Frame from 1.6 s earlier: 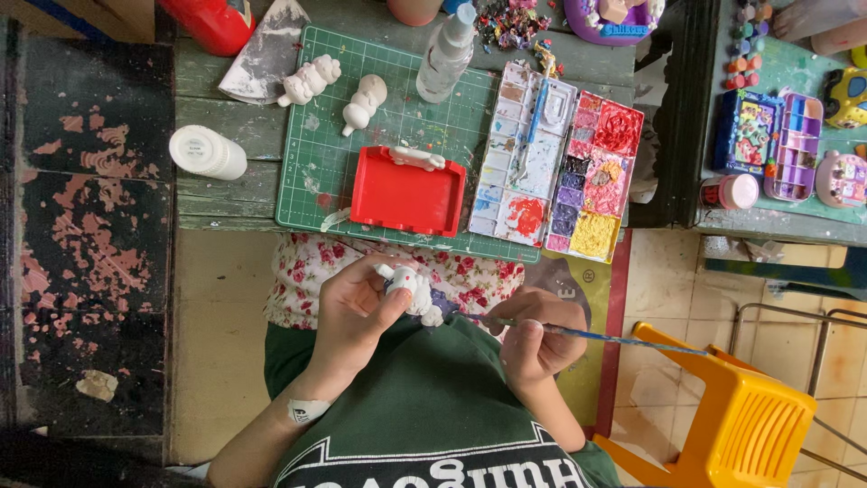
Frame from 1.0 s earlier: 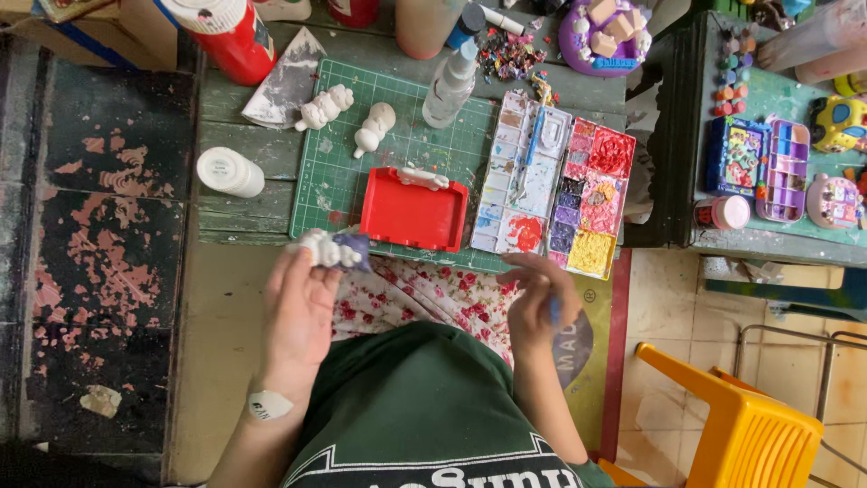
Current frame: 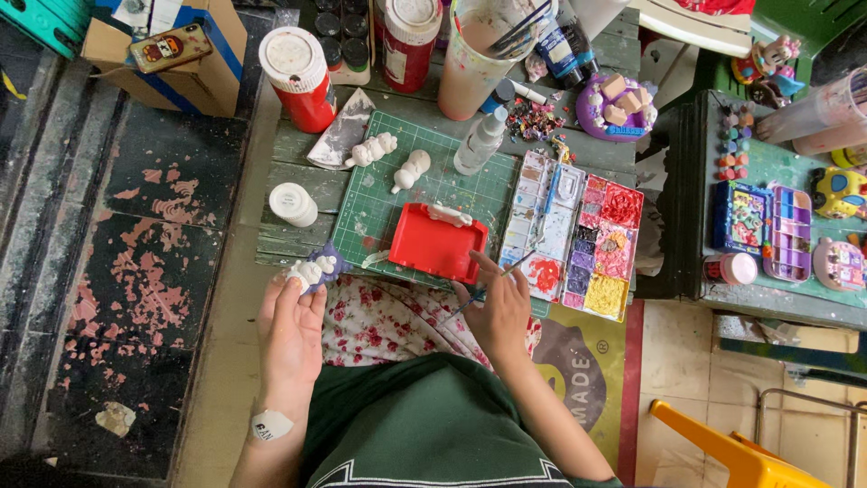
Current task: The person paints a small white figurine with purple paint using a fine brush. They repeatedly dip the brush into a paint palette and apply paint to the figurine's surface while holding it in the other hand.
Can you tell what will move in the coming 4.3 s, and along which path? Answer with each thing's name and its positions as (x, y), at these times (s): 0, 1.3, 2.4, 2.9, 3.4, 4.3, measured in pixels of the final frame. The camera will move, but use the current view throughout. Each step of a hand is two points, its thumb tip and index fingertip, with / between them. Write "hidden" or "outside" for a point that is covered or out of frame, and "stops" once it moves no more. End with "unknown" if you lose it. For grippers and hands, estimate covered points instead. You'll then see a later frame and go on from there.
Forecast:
white and purple figurine: (314, 270) (302, 267) (439, 267) (451, 294) (449, 299) (443, 293)
fine blue paintbrush: (508, 270) (404, 207) (614, 307) (565, 306) (564, 329) (561, 345)
red plastic tray with white ornament: (439, 244) (381, 222) (365, 211) stops
left hand: (292, 278)/(293, 266) (279, 259)/(284, 220) (441, 290)/(440, 267) (421, 298)/(457, 303) (436, 313)/(456, 302) (442, 314)/(451, 295)
right hand: (455, 282)/(481, 277) (395, 195)/(398, 177) (602, 265)/(606, 266) (544, 297)/(540, 301) (514, 314)/(518, 321) (508, 322)/(508, 324)

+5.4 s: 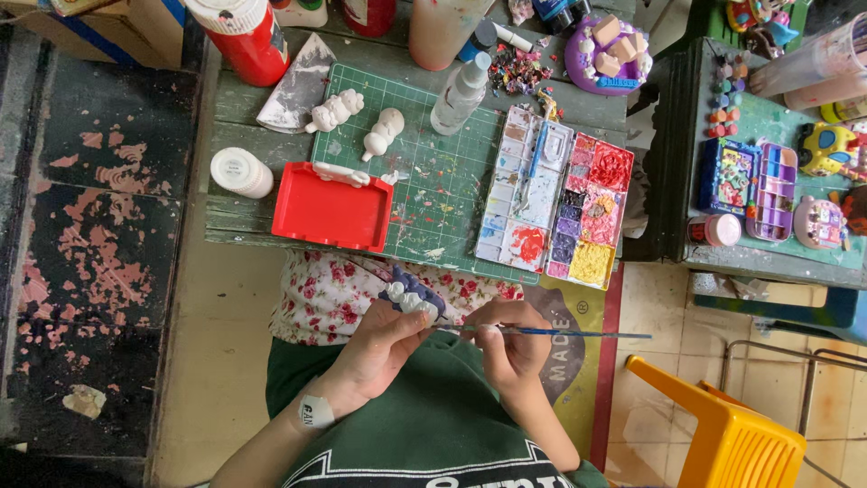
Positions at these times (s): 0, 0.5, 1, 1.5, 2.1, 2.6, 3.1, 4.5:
white and purple figurine: (413, 296) (417, 298) (419, 299) (421, 300) (424, 304) stops
fine blue paintbrush: (543, 331) (551, 325) (559, 319) (548, 327) (552, 307) (557, 326) (557, 341) (557, 332)
left hand: (418, 316)/(432, 318) (424, 317)/(440, 311) (425, 319)/(438, 311) (423, 321)/(439, 307) (420, 320)/(433, 309) (419, 322)/(430, 312) (418, 331)/(432, 315) (433, 342)/(434, 309)
right hand: (488, 321)/(488, 320) (499, 313)/(497, 312) (510, 310)/(505, 308) (498, 317)/(495, 319) (510, 302)/(505, 305) (507, 314)/(504, 314) (511, 325)/(502, 324) (510, 323)/(512, 319)

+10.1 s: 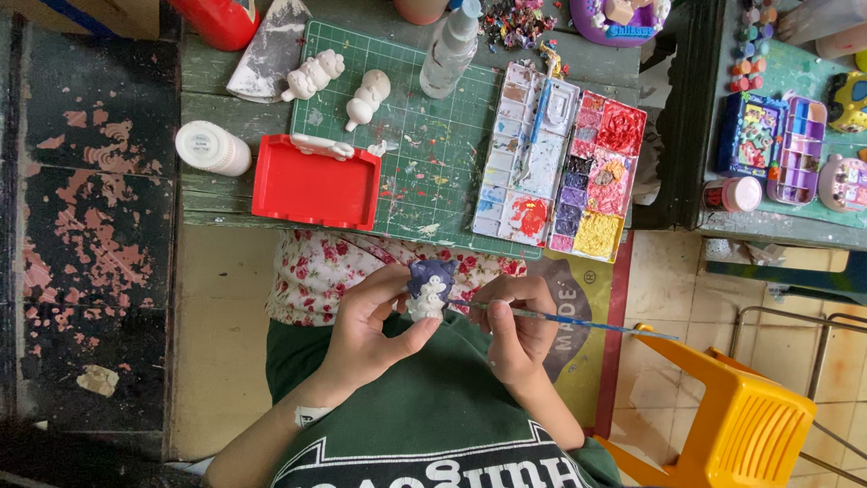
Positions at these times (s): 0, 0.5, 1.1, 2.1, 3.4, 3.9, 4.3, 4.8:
white and purple figurine: (429, 290) (426, 287) (426, 279) stops
fine blue paintbrush: (564, 320) (563, 321) (561, 317) (553, 321) (540, 309) stops
left hand: (435, 324)/(433, 289) (435, 322)/(432, 294) (420, 304)/(427, 275) (408, 292)/(422, 266) (423, 307)/(417, 258) stops
right hand: (499, 305)/(499, 299) (498, 304)/(497, 301) (509, 295)/(521, 289) (487, 298)/(500, 295) (480, 298)/(487, 295) (475, 298)/(483, 295) stops

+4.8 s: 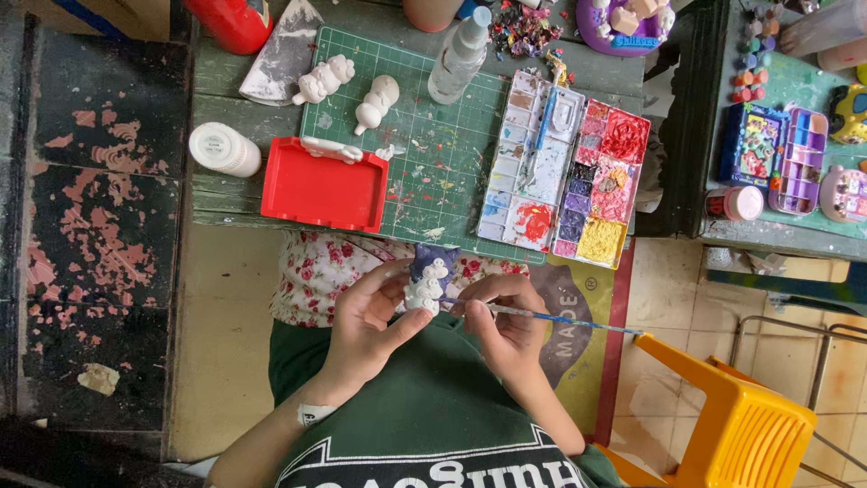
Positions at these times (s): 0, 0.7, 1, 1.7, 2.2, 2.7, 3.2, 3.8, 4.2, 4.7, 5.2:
white and purple figurine: (428, 281) (428, 279) (427, 279) (428, 271) (421, 267) (422, 271) (422, 267) (424, 256) (434, 261) (444, 274) (447, 279)
fine blue paintbrush: (542, 316) (543, 313) (545, 324) (540, 309) (543, 311) (536, 317) (537, 318) (554, 310) (549, 295) (555, 288) (557, 290)
left hand: (425, 315)/(418, 263) (423, 314)/(415, 263) (422, 310)/(420, 264) (420, 302)/(420, 256) (416, 299)/(413, 254) (415, 304)/(412, 259) (415, 301)/(411, 256) (414, 286)/(409, 244) (429, 291)/(426, 247) (439, 308)/(433, 257) (443, 315)/(438, 267)
right hand: (474, 301)/(482, 297) (481, 297)/(489, 293) (479, 308)/(487, 303) (469, 296)/(475, 294) (480, 297)/(486, 295) (468, 297)/(475, 293) (466, 302)/(471, 299) (496, 282)/(506, 274) (501, 281)/(506, 279) (510, 275)/(510, 278) (509, 279)/(509, 282)

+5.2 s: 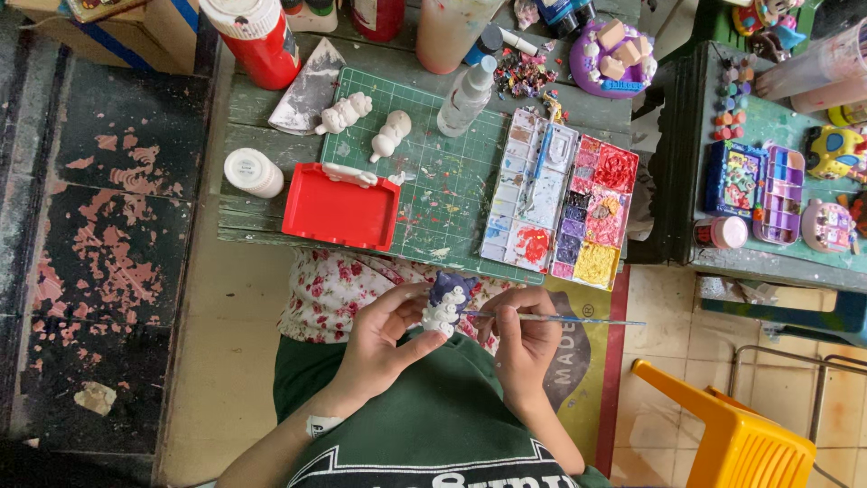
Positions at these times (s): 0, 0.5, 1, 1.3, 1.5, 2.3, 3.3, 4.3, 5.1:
white and purple figurine: (446, 304) (446, 303) (439, 294) (438, 289) (441, 289) (380, 297) (369, 291) (407, 284) (420, 309)
fine blue paintbrush: (551, 319) (553, 317) (555, 318) (566, 346) (571, 341) (606, 256) (619, 266) (574, 298) (539, 297)
left hand: (441, 339)/(437, 292) (440, 339)/(435, 290) (433, 324)/(429, 277) (434, 320)/(429, 281) (434, 318)/(425, 285) (365, 308)/(353, 264) (343, 279)/(358, 277) (399, 282)/(407, 266) (412, 305)/(420, 292)
right hand: (505, 306)/(505, 309) (505, 303)/(504, 306) (513, 301)/(514, 300) (533, 327)/(541, 323) (530, 313)/(541, 308) (580, 233)/(581, 230) (586, 254)/(598, 260) (524, 284)/(528, 281) (497, 296)/(497, 301)

